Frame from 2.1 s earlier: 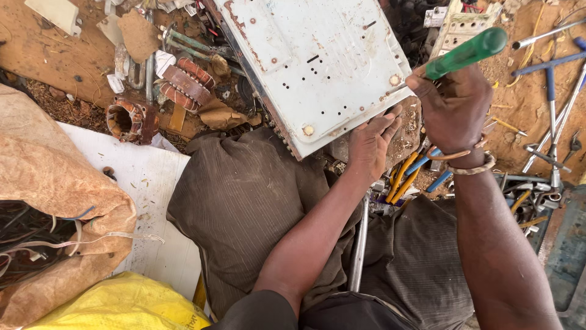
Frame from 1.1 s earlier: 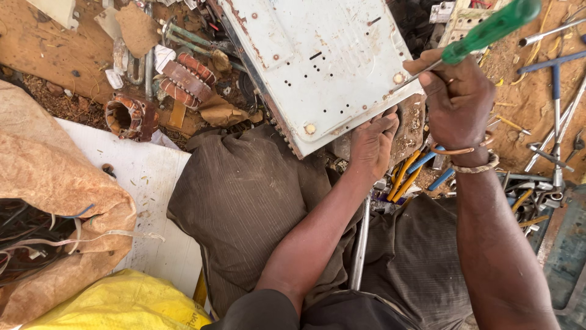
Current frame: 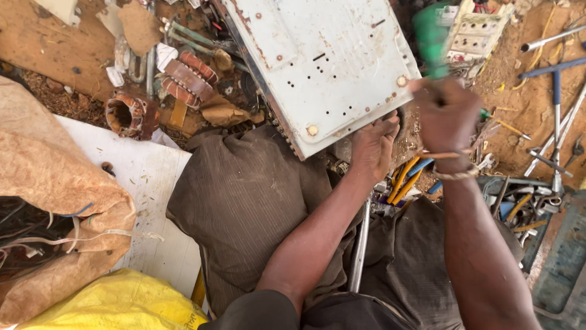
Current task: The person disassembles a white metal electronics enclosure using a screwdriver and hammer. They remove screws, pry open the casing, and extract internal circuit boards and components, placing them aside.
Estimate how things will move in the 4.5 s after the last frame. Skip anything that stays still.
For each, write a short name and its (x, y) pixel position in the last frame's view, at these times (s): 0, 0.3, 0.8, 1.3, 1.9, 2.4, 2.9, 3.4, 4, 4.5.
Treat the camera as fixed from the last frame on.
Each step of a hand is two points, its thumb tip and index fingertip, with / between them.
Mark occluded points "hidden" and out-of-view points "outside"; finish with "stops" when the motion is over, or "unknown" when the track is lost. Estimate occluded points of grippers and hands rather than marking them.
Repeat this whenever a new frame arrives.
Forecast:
large green-handled screwdriver: (437, 70) (398, 88) (461, 148) (440, 186) (469, 212) (457, 222) (465, 146) (436, 100) (435, 101) (425, 96)
left hand: (395, 120)/(384, 105) (396, 120)/(388, 105) (408, 119)/(402, 109) (402, 174)/(391, 199) (335, 275)/(325, 252) (350, 119)/(357, 102) (358, 128)/(370, 89) (363, 125)/(375, 93) (364, 125)/(372, 95) (354, 114)/(371, 95)
right hand: (413, 85)/(418, 85) (393, 97)/(398, 97) (442, 154)/(438, 154) (424, 189)/(420, 190) (496, 214)/(481, 203) (466, 227)/(457, 214) (472, 132)/(570, 127) (436, 100)/(504, 76) (434, 104)/(506, 75) (496, 80)/(473, 77)

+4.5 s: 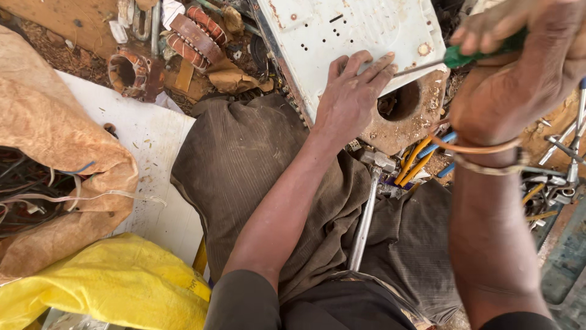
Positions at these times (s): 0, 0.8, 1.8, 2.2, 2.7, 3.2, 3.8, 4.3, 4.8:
large green-handled screwdriver: (453, 58) (455, 70) (484, 71) (477, 81) (503, 105) (495, 114) (496, 118) (500, 102) (496, 132)
white metal electronics enclosure: (339, 26) (341, 24) (347, 22) (349, 23) (359, 28) (356, 30) (359, 26) (355, 20) (360, 20)
left hand: (369, 86)/(388, 66) (366, 91)/(393, 53) (376, 93)/(363, 32) (332, 59)/(277, 59) (340, 63)/(288, 57) (339, 59)/(286, 59) (339, 59)/(282, 55) (338, 53)/(284, 51) (337, 44)/(283, 35)
right hand: (540, 35)/(510, 36) (566, 38)/(494, 51) (497, 70)/(514, 47) (480, 89)/(495, 75) (521, 128)/(490, 103) (481, 110)/(497, 106) (492, 114)/(506, 118) (493, 118)/(493, 102) (483, 145)/(495, 121)

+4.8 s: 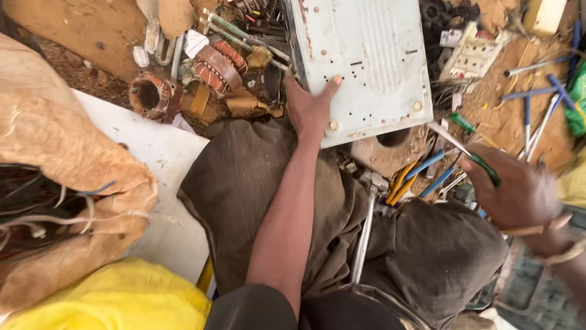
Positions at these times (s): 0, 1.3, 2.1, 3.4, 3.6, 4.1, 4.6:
large green-handled screwdriver: (472, 158) (446, 198) stops
white metal electronics enclosure: (359, 60) (347, 54) (357, 55) (359, 57) stops
steel-handled hammer: (367, 227) (359, 227) (413, 237) (459, 154) (565, 221) (501, 179) (400, 189)
left hand: (340, 79)/(289, 68) (329, 71)/(276, 56) (340, 72)/(281, 62) (335, 78)/(293, 73) (337, 79)/(291, 74) (337, 80)/(294, 75) (338, 79)/(288, 69)
right hand: (468, 168)/(475, 148) (342, 230)/(365, 206) (398, 245)/(401, 231) (429, 183)/(436, 179) (560, 198)/(573, 198) (447, 196)/(462, 210) (394, 197)/(402, 193)

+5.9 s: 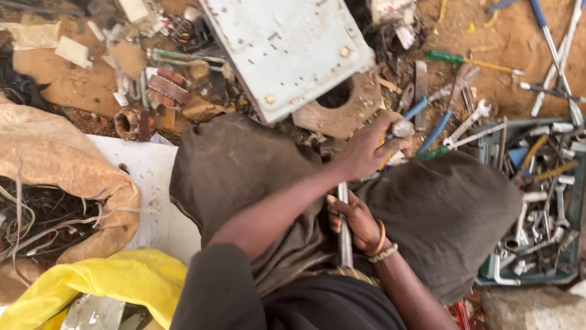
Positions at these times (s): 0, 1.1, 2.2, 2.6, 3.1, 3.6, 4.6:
steel-handled hammer: (344, 206) (344, 199) (343, 199) (343, 199) (387, 192) (358, 113) (367, 208)
short steel chisel: (400, 131) (305, 51) (307, 54) (306, 54) (331, 58) (319, 72) (361, 141)
left hand: (407, 144)/(402, 132) (324, 63)/(320, 43) (327, 66)/(321, 44) (327, 66)/(323, 44) (336, 73)/(332, 52) (335, 74)/(333, 55) (365, 136)/(363, 136)
right hand: (330, 198)/(334, 199) (344, 189)/(340, 195) (344, 191)/(341, 196) (345, 191)/(342, 196) (386, 197)/(382, 200) (364, 136)/(378, 133) (361, 202)/(364, 204)

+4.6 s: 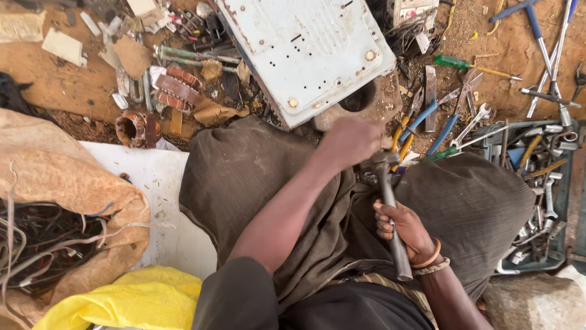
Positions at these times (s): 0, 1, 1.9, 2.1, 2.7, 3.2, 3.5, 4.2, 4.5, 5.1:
white metal electronics enclosure: (299, 40) (311, 18) (311, 11) (316, 19) (315, 32) stops
short steel chisel: (383, 144) (345, 150) (345, 150) hidden hidden hidden hidden hidden hidden hidden
circuit board with metal heat sink: hidden (350, 66) (387, 131) (385, 135) (386, 136) (387, 131) (388, 136) (382, 148) (392, 143) (386, 107)
left hand: (382, 139)/(379, 139) (308, 91)/(301, 63) (316, 87)/(306, 63) (315, 108)/(317, 86) (381, 134)/(369, 125) (384, 148)/(378, 127) (379, 151)/(383, 125) (383, 141)/(383, 133) (389, 152)/(387, 132) (375, 124)/(366, 116)
right hand: (378, 205)/(381, 206) (399, 175)/(403, 160) (416, 114)/(411, 113) (412, 135)/(413, 127) (408, 126)/(415, 122) (405, 128)/(410, 124) (392, 132)/(397, 129) (389, 136)/(392, 143) (396, 137)/(401, 137) (416, 139)/(415, 141)

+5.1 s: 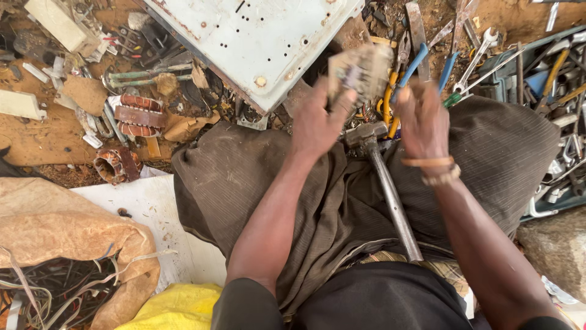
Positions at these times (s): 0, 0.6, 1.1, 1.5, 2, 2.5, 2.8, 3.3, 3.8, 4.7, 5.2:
steel-handled hammer: (387, 188) (389, 181) (464, 131) (465, 113) (462, 119) (424, 123) (507, 116) (563, 125) (536, 114) (389, 181) (389, 181)
circuit board with metal heat sink: (360, 75) (363, 71) (360, 63) (361, 63) (360, 64) (361, 67) (362, 66) (361, 66) (357, 66) (357, 60) (384, 91)
left hand: (354, 95)/(345, 86) (356, 75)/(342, 67) (354, 71)/(339, 59) (356, 69)/(342, 68) (355, 68)/(340, 64) (356, 71)/(343, 65) (354, 68)/(340, 62) (352, 69)/(338, 64) (346, 67)/(331, 60) (313, 59)/(328, 58) (344, 82)/(360, 81)
right hand: (407, 98)/(407, 99) (383, 176)/(374, 174) (420, 156)/(449, 126) (437, 150)/(462, 118) (443, 141)/(457, 113) (407, 146)/(413, 127) (416, 134)/(427, 118) (509, 137)/(553, 105) (489, 140)/(488, 126) (398, 146)/(406, 126) (431, 110)/(434, 95)

